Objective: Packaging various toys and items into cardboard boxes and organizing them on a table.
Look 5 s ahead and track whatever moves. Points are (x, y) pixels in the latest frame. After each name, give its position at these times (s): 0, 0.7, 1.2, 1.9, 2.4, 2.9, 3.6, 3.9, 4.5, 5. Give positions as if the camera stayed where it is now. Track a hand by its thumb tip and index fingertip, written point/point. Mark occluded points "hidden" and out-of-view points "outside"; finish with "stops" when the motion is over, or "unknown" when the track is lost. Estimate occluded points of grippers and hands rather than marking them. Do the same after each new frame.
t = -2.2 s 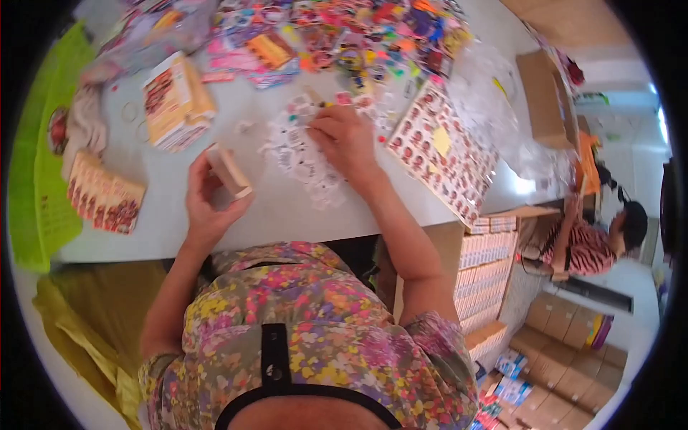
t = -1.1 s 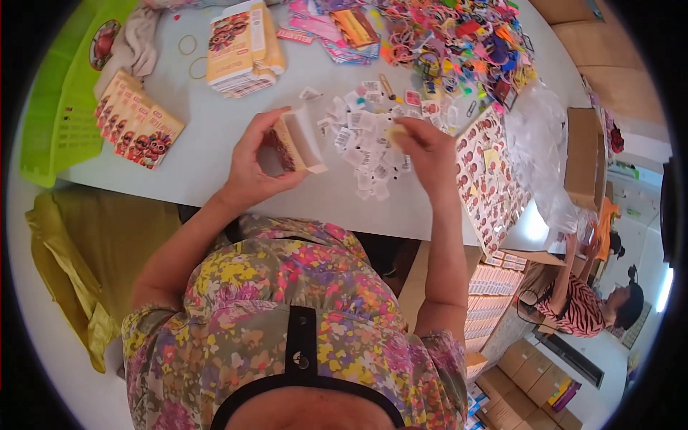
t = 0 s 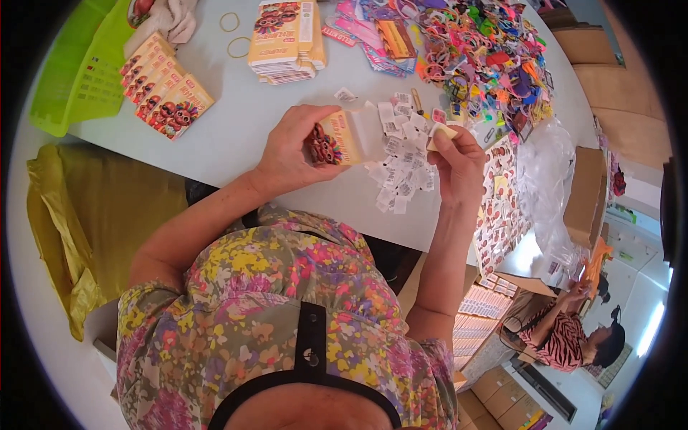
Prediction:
yellow cartoon-printed box: (334, 140) (323, 130) (330, 126) (329, 129) (323, 117) (331, 128) (345, 140) (334, 167) (340, 152) (347, 139)
shiny orange and dark trading card: (396, 39) (396, 39) (403, 33) (378, 125) (350, 104) (359, 122) (353, 120) (353, 129) (351, 145) (357, 137)
left hand: (338, 160)/(337, 105) (332, 150)/(317, 98) (336, 149)/(319, 96) (333, 144)/(324, 99) (336, 136)/(313, 88) (336, 146)/(326, 100) (338, 148)/(329, 109) (326, 172)/(319, 126) (335, 171)/(337, 117) (343, 164)/(348, 109)
right hand: (439, 131)/(438, 125) (365, 116)/(355, 101) (405, 59)/(414, 52) (409, 122)/(409, 108) (396, 156)/(400, 147) (388, 132)/(394, 125) (379, 128)/(401, 103) (356, 156)/(366, 137) (367, 153)/(387, 134) (441, 77)/(439, 67)

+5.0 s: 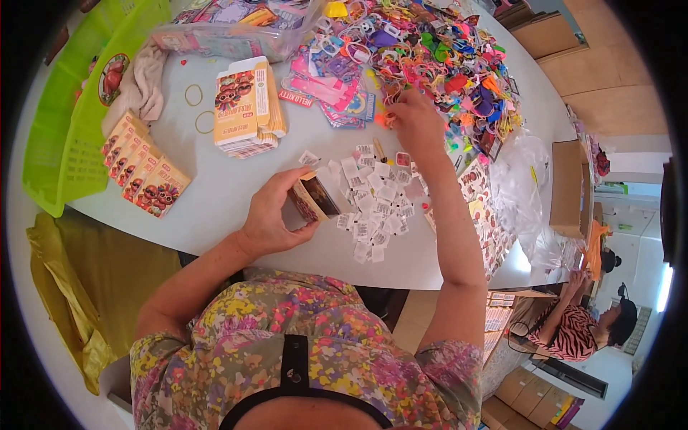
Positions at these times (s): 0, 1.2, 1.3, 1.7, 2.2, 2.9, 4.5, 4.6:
yellow cartoon-printed box: (312, 198) (305, 190) (306, 192) (303, 191) (305, 194) (317, 217) (171, 178) (171, 177)
pale plastic ring toy: (396, 95) (320, 175) (322, 175) (314, 174) hidden hidden hidden hidden
left hand: (312, 220)/(307, 171) (313, 202)/(299, 160) (313, 202)/(300, 160) (314, 200)/(296, 161) (314, 201)/(300, 162) (312, 222)/(301, 183) (181, 193)/(176, 172) (175, 189)/(173, 169)
right hand: (399, 114)/(395, 105) (337, 169)/(331, 157) (332, 170)/(331, 159) (330, 176)/(330, 164) (325, 179)/(323, 170) (339, 206)/(349, 190) (307, 190)/(308, 163) (295, 168)/(300, 139)

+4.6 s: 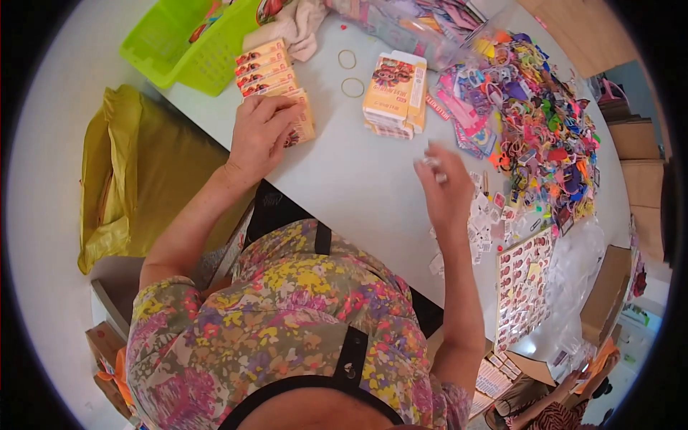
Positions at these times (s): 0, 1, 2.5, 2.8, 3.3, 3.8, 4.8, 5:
yellow cartoon-printed box: (298, 118) (282, 128) stops
yellow cartoon-printed box: (394, 86) (417, 207) (400, 257) (400, 258) (402, 261) (404, 233) (400, 193) (400, 193)
left hand: (292, 133)/(303, 113) (413, 239)/(442, 199) (405, 240)/(417, 216) (412, 227)/(416, 221) (408, 234)/(410, 231) (409, 249)/(429, 194) (388, 223)/(403, 165) (389, 223)/(403, 165)
right hand: (418, 170)/(431, 146) (434, 221)/(438, 218) (430, 242)/(436, 227) (435, 239)/(435, 228) (428, 249)/(426, 242) (440, 233)/(436, 229) (534, 277)/(534, 281) (526, 275)/(525, 281)

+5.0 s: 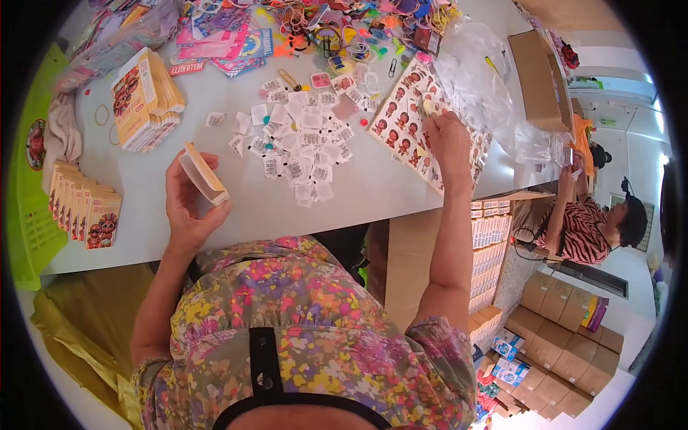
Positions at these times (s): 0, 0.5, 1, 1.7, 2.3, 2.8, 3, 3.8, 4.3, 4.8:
yellow cartoon-printed box: (203, 176) (203, 174) (207, 174) (218, 173) (219, 174) (227, 173) (236, 168) (227, 169) (232, 169) (233, 167)
small yellow-backed sticker: (430, 107) (460, 124) (471, 128) (351, 126) (319, 115) (280, 104) (228, 163) hidden hidden hidden
small white barcode packet: hidden hidden hidden hidden (277, 109) (304, 97) (256, 150) hidden hidden hidden
left hand: (226, 204)/(192, 148) (224, 204)/(191, 150) (227, 203)/(193, 148) (241, 201)/(203, 142) (244, 202)/(209, 141) (253, 193)/(219, 141) (256, 185)/(226, 138) (247, 180)/(211, 139) stops
right hand: (427, 120)/(432, 126) (460, 122)/(459, 133) (472, 123)/(466, 139) (375, 111)/(377, 109) (284, 122)/(288, 119) (314, 97)/(308, 97) (278, 141)/(271, 141) (316, 73)/(316, 67) (355, 40)/(360, 32) (384, 19)/(382, 13)

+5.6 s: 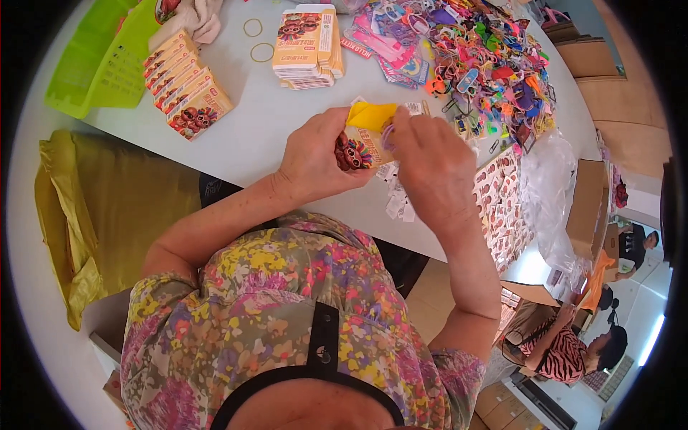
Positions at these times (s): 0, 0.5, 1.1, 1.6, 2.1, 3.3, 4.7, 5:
yellow cartoon-printed box: (361, 148) (353, 151) (357, 149) (358, 147) (373, 149) (348, 207) (223, 100) (213, 94)
yellow cartoon-printed box: (303, 39) (303, 39) (303, 39) (303, 39) (303, 39) (303, 39) (320, 45) (352, 50)
yellow toy with purple ring: (372, 116) (365, 129) (381, 131) hidden hidden hidden hidden hidden
left hand: (365, 165)/(355, 114) (363, 163)/(358, 118) (361, 160)/(361, 116) (365, 161)/(358, 118) (365, 163)/(353, 111) (346, 182)/(346, 176) (228, 112)/(231, 85) (258, 119)/(254, 86)
right hand: (416, 142)/(401, 118) (388, 154)/(383, 131) (382, 151)/(380, 139) (362, 162)/(380, 115) (388, 154)/(415, 137) (372, 190)/(368, 184) (349, 55)/(360, 40) (376, 78)/(373, 66)

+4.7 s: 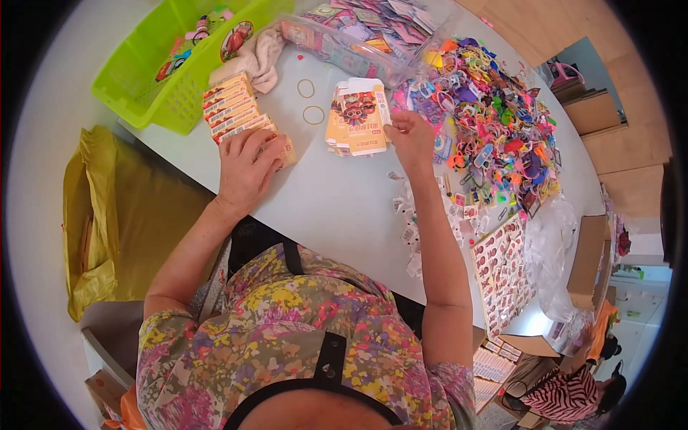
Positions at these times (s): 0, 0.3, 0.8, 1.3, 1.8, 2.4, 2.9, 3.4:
yellow cartoon-printed box: (274, 152) (271, 146) (262, 163) stops
yellow cartoon-printed box: (362, 116) (398, 130) (368, 242) (385, 259) (389, 255) (399, 276) (402, 279) (407, 284)
left hand: (276, 163)/(284, 140) (306, 176)/(308, 148) (333, 246)/(367, 195) (355, 235)/(366, 216) (361, 226)/(364, 206) (363, 245)/(376, 216) (375, 228)/(377, 225) (376, 231)/(378, 230)
right hand: (385, 128)/(395, 113) (407, 153)/(405, 142) (360, 238)/(359, 229) (374, 241)/(378, 225) (392, 228)/(383, 238) (389, 245)/(395, 231) (397, 243)/(398, 238) (399, 251)/(393, 251)

